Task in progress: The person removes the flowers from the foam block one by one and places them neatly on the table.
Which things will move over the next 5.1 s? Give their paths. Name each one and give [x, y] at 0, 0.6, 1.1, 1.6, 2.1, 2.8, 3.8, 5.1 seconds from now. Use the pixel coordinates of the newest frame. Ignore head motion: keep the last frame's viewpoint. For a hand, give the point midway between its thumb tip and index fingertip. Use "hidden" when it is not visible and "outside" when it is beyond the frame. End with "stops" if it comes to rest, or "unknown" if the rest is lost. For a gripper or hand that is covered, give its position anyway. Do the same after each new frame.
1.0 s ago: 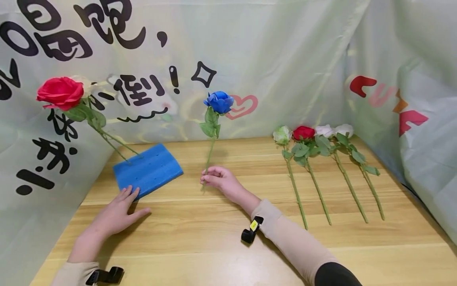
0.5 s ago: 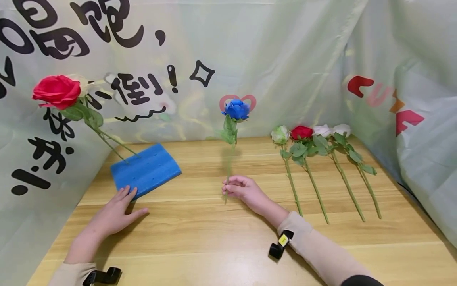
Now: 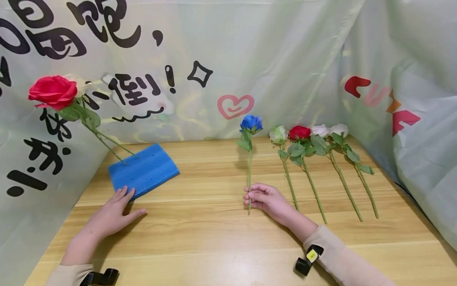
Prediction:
blue rose: [250, 153] [262, 160] [263, 160] [268, 156] stops
right hand: [250, 194] [265, 196] [269, 189] [275, 180] [277, 178] [281, 183] [290, 180] [265, 175]

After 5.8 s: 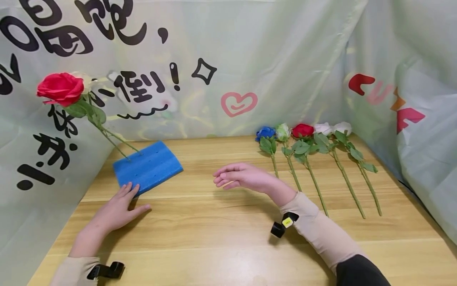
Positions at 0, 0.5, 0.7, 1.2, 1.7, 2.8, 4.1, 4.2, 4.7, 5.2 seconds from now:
red rose: [89, 113] [89, 113] [89, 113] [89, 113] [89, 113] [89, 113] [94, 116] [97, 116] [110, 114] [127, 115]
right hand: [221, 176] [195, 175] [186, 175] [166, 171] [153, 167] [142, 151] [136, 150] [137, 150] stops

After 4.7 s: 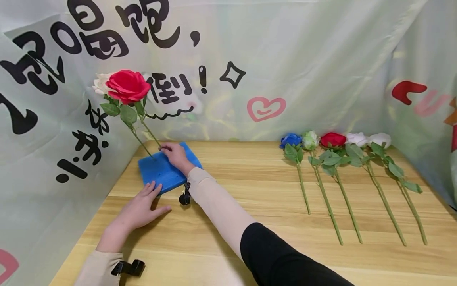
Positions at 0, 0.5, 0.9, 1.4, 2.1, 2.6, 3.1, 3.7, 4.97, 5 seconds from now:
red rose: [140, 114] [155, 116] [176, 103] [187, 106] [199, 112] [214, 119] [224, 127] [238, 140] [263, 167] [263, 167]
right hand: [163, 148] [164, 148] [167, 150] [171, 156] [180, 162] [189, 168] [202, 178] [219, 195] [257, 206] [258, 206]

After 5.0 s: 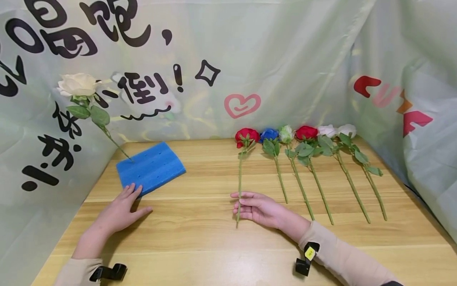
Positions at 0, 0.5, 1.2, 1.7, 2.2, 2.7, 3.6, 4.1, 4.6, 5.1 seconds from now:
red rose: [241, 162] [248, 162] [252, 162] stops
right hand: [238, 200] [254, 195] [268, 195] [270, 195] [273, 193] [273, 193] [239, 185] [210, 187] [185, 183] [165, 168]

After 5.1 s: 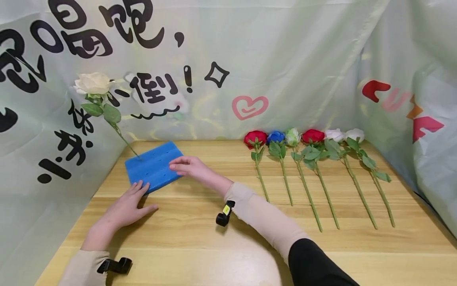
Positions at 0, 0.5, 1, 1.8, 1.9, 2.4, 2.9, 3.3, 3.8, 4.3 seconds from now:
cream rose: [109, 114] [109, 114] [109, 114] [109, 114] [109, 114] [109, 114] [111, 114] [116, 114] [129, 112] [132, 112]
right hand: [173, 166] [162, 156] [152, 154] [140, 151] [138, 152] [134, 153] [135, 154] [136, 154] [139, 152] [139, 150]

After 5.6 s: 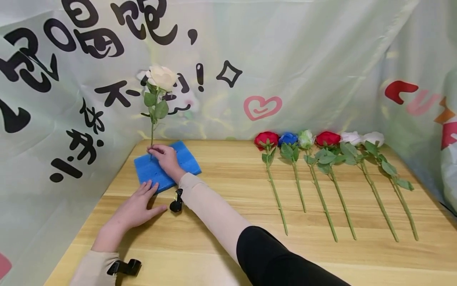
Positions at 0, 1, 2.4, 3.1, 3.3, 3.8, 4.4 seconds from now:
cream rose: [155, 110] [167, 115] [196, 143] [221, 158] [231, 161] [241, 164] [245, 166]
right hand: [150, 148] [160, 159] [194, 192] [219, 202] [228, 203] [238, 202] [243, 195]

